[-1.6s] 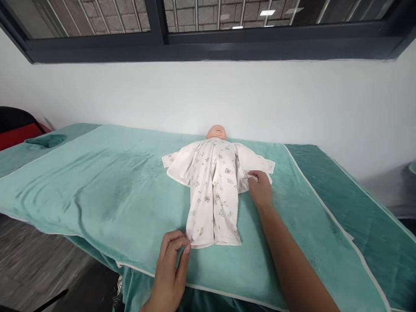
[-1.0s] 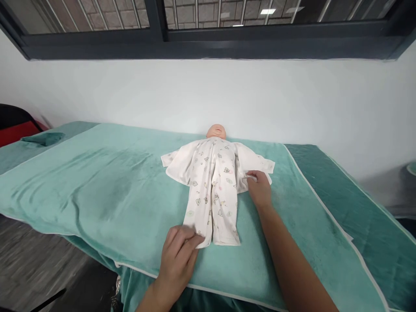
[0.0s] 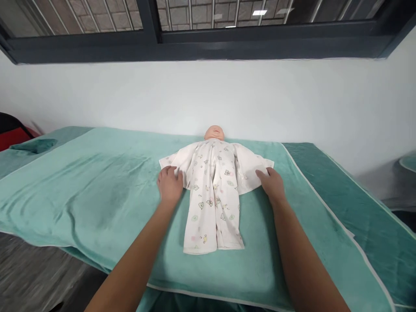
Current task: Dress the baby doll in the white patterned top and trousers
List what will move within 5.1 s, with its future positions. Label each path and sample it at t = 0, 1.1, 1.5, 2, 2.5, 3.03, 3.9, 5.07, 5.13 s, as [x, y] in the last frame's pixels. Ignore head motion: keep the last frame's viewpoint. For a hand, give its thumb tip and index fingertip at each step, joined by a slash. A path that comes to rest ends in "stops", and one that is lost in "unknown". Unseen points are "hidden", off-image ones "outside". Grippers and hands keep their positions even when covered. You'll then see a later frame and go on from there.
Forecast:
white patterned baby top: [215, 159] [213, 161] [216, 161] [216, 161] [215, 162] [216, 163] [215, 167] stops
left hand: [180, 172]/[178, 168] [178, 167]/[178, 167] [206, 165]/[210, 164] [197, 179]/[200, 182] [195, 156]/[198, 157] [212, 136]/[214, 137] [212, 138]/[212, 141] [215, 136]/[215, 137] [216, 135]/[215, 137]
right hand: [256, 169]/[258, 171] [227, 170]/[232, 183] [231, 176]/[236, 188] [230, 175]/[233, 187] [237, 151]/[236, 160] [224, 155]/[222, 151] [219, 141]/[219, 145] [214, 141]/[214, 140] [214, 142]/[214, 141]

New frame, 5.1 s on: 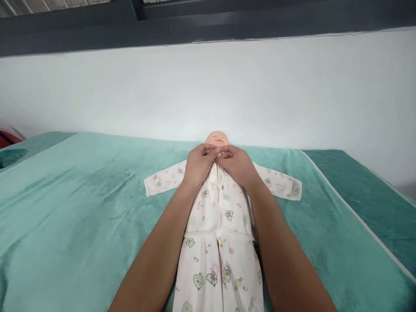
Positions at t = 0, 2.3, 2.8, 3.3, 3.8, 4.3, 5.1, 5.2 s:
left hand: [219, 149]/[218, 149] [217, 162]/[220, 156] [217, 154]/[215, 159] [215, 153]/[213, 158] [215, 155]/[216, 153] [208, 158]/[217, 156] [216, 171]/[215, 171] [215, 172]/[213, 173]

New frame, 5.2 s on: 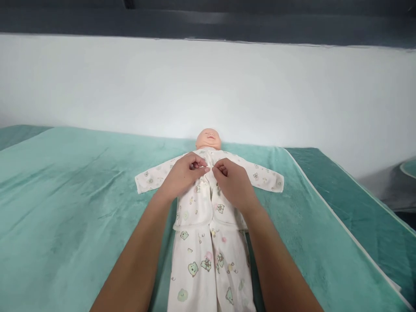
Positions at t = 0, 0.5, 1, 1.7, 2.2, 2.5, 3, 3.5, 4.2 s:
left hand: [208, 167]/[205, 168] [211, 160]/[209, 164] [214, 162]/[211, 160] [210, 171]/[212, 166] [211, 187]/[207, 186] [213, 183]/[208, 186] [214, 180]/[210, 183] [217, 182]/[209, 181] [215, 185]/[209, 179]
right hand: [215, 168]/[216, 173] [215, 163]/[214, 162] [210, 169]/[210, 167] [214, 186]/[216, 172] [213, 183]/[222, 193] [213, 179]/[221, 190] [215, 179]/[221, 194] [213, 185]/[217, 185] [217, 179]/[221, 179]

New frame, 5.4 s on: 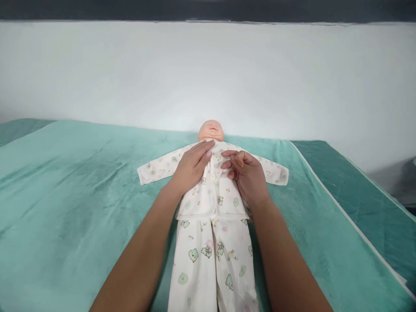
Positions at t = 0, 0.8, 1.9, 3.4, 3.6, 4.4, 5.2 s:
white patterned baby trousers: [213, 263] [213, 263] [213, 263] [213, 263] [213, 263] [212, 250] [209, 247]
left hand: [210, 151]/[216, 142] [207, 150]/[212, 141] [138, 171]/[135, 159] [131, 169]/[131, 160] [131, 166]/[136, 160] [165, 233]/[181, 215] outside
right hand: [229, 156]/[240, 167] [213, 154]/[208, 145] [287, 173]/[287, 165] [267, 176]/[266, 162] [268, 176]/[268, 163] [249, 240]/[238, 218] outside

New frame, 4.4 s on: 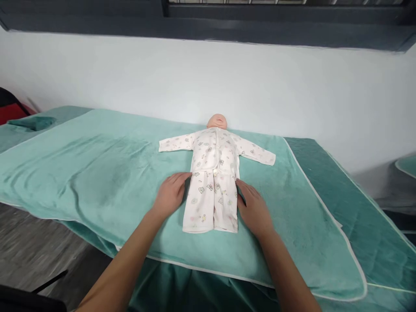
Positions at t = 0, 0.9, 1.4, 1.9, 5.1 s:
left hand: [182, 184]/[193, 175] [189, 230]/[195, 221] [178, 191]/[180, 189] [208, 150]/[206, 145] unknown
right hand: [239, 192]/[233, 180] [226, 230]/[224, 225] [247, 189]/[245, 192] [234, 154]/[231, 161] unknown

